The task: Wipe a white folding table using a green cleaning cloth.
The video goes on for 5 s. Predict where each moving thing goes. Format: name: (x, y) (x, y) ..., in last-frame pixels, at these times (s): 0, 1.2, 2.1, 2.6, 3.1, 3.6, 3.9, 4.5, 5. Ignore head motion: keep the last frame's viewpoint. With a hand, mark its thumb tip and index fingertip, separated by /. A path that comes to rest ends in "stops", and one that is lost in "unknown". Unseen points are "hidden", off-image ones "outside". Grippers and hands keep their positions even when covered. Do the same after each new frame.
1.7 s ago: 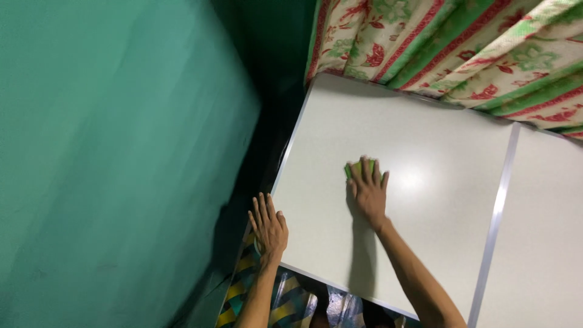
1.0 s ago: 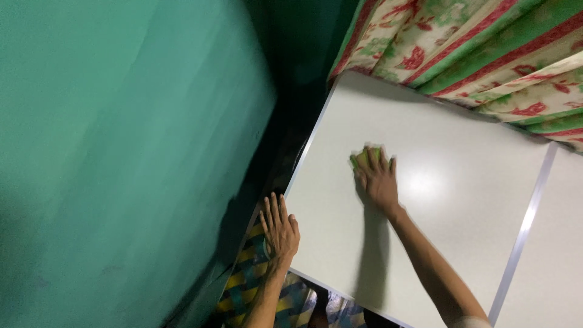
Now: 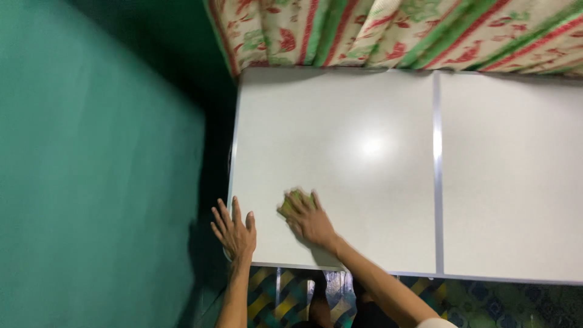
green cleaning cloth: (295, 205) (409, 176) (389, 180) (426, 157) (404, 200) (377, 181) (422, 178) (406, 221) (392, 143)
left hand: (252, 213)/(234, 197) (301, 200)/(284, 181) stops
right hand: (287, 221)/(278, 206) (394, 186)/(397, 168) (377, 194)/(374, 174) (414, 166)/(412, 149) (395, 216)/(390, 197) (369, 197)/(362, 179) (412, 191)/(409, 171) (398, 234)/(390, 215) (382, 155)/(378, 136)

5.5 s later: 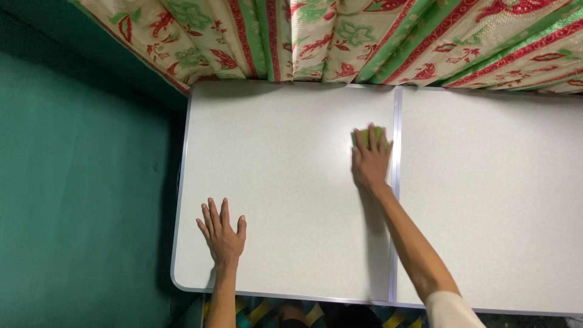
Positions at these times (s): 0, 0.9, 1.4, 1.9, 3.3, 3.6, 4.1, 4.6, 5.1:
green cleaning cloth: (370, 139) (330, 144) (345, 159) (297, 229) (304, 242) (378, 238) (284, 234) (289, 182) (316, 170)
left hand: (243, 218)/(224, 200) (243, 219)/(223, 201) (244, 219)/(224, 200) (243, 220)/(223, 202) (241, 222)/(221, 204) (237, 225)/(219, 206) (222, 228)/(209, 209) (218, 234)/(202, 214) (222, 236)/(206, 217)
right hand: (354, 148)/(356, 129) (318, 157)/(316, 137) (335, 170)/(333, 152) (289, 248)/(278, 230) (290, 257)/(288, 235) (362, 245)/(369, 224) (276, 251)/(268, 231) (273, 190)/(279, 170) (297, 181)/(301, 161)

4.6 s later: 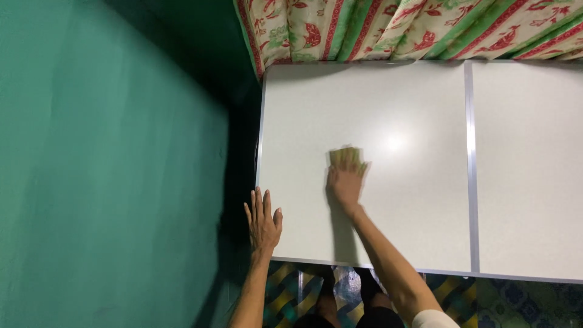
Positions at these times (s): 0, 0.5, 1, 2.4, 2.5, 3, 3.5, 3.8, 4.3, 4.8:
green cleaning cloth: (346, 159) (373, 148) (319, 196) (293, 190) (297, 179) (286, 171) (291, 124) (287, 172) (288, 173) (313, 127)
left hand: (280, 209)/(265, 190) (283, 210)/(269, 193) (284, 212)/(270, 194) (288, 217)/(270, 199) (289, 218)/(269, 200) (286, 217)/(268, 199) (286, 219)/(266, 200) (286, 218)/(266, 200) (286, 217)/(267, 199) (282, 214)/(263, 197)
right hand: (331, 168)/(336, 149) (353, 159)/(357, 140) (318, 214)/(304, 200) (295, 205)/(277, 196) (299, 195)/(282, 186) (286, 189)/(270, 179) (286, 140)/(275, 123) (291, 187)/(276, 179) (289, 189)/(275, 179) (304, 141)/(299, 122)

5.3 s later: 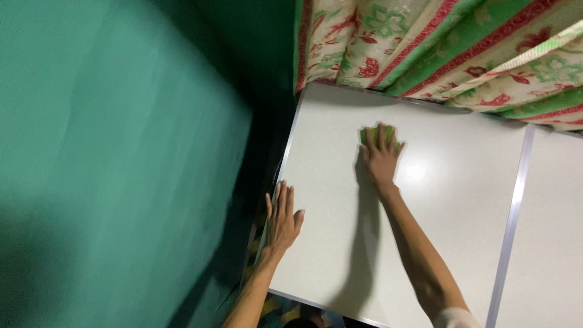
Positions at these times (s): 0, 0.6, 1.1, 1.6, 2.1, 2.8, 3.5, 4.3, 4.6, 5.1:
green cleaning cloth: (379, 138) (374, 123) (309, 118) (453, 151) (367, 201) (424, 209) (450, 198) (501, 178) (496, 131) (486, 195)
left hand: (303, 209)/(290, 187) (307, 190)/(295, 165) (307, 188)/(296, 163) (307, 191)/(296, 165) (310, 192)/(300, 167) (367, 195)/(361, 169) (376, 193)/(370, 166) stops
right hand: (362, 146)/(366, 127) (359, 131)/(364, 113) (299, 134)/(295, 113) (434, 154)/(447, 138) (354, 214)/(351, 194) (411, 221)/(409, 200) (437, 210)/(435, 189) (483, 185)/(489, 166) (474, 136)/(484, 121) (468, 204)/(472, 183)

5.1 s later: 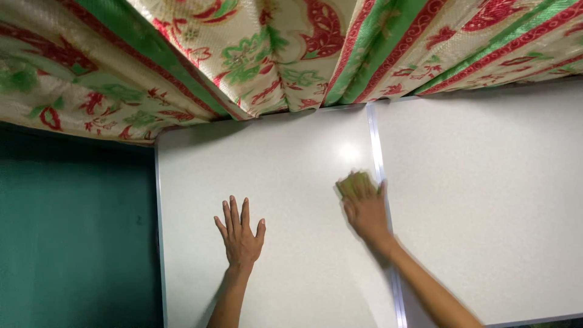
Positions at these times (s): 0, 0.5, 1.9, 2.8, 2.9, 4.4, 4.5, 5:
green cleaning cloth: (355, 187) (303, 180) (285, 190) (302, 195) (332, 168) (341, 182) (319, 172) (269, 222)
left hand: (263, 221)/(244, 199) (262, 221)/(243, 201) (261, 223)/(242, 203) (262, 224)/(243, 204) (262, 222)/(242, 203) (218, 255)/(198, 236) (213, 256)/(192, 238) (205, 258)/(184, 239)
right hand: (344, 201)/(340, 180) (294, 198)/(287, 178) (278, 207)/(269, 188) (299, 214)/(287, 197) (326, 183)/(320, 165) (322, 191)/(324, 171) (304, 180)/(306, 161) (261, 237)/(255, 217)

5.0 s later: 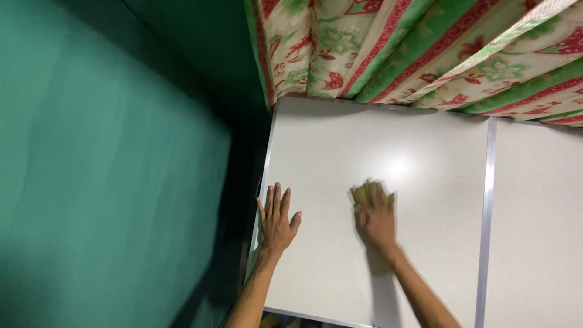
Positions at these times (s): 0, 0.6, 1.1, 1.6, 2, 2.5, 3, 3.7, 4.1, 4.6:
green cleaning cloth: (369, 195) (331, 200) (347, 140) (411, 122) (307, 154) (302, 116) (287, 178) (293, 274) (329, 223) (348, 256)
left hand: (300, 213)/(287, 189) (298, 212)/(285, 188) (299, 211)/(285, 188) (301, 212)/(286, 188) (300, 213)/(286, 189) (299, 216)/(284, 191) (294, 218)/(286, 203) (286, 300)/(265, 282) (286, 312)/(269, 296) (288, 314)/(266, 301)
right hand: (356, 208)/(356, 187) (321, 215)/(315, 195) (332, 149)/(333, 129) (389, 129)/(394, 110) (293, 168)/(289, 149) (289, 131)/(289, 115) (281, 196)/(270, 179) (291, 298)/(276, 283) (317, 239)/(310, 220) (340, 271)/(331, 253)

